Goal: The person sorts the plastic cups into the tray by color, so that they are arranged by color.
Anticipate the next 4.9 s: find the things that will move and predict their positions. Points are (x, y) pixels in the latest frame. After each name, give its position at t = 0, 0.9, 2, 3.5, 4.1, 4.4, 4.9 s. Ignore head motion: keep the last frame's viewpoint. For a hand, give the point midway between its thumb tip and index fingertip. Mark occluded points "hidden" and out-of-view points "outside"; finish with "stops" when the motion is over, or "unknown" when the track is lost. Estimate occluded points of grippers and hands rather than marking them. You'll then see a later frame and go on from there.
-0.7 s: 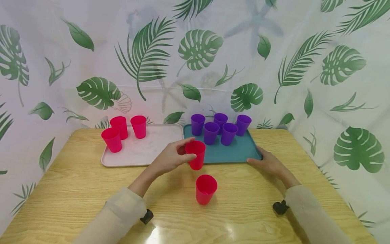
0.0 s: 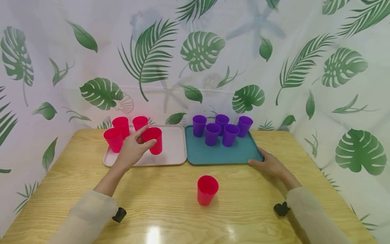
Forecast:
red plastic cup: (154, 140) (132, 138) stops
left hand: (162, 131) (142, 130) (145, 130) (142, 126) (166, 128) (191, 146) (209, 168)

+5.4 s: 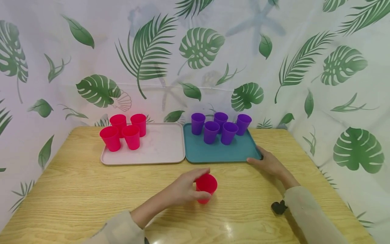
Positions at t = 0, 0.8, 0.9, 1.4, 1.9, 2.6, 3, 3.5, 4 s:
red plastic cup: (206, 188) (210, 190) (209, 188) (200, 176) (186, 159) (161, 136) (153, 130) (156, 127) (158, 129)
left hand: (215, 176) (219, 177) (219, 176) (210, 165) (197, 150) (171, 126) (163, 120) (166, 118) (168, 119)

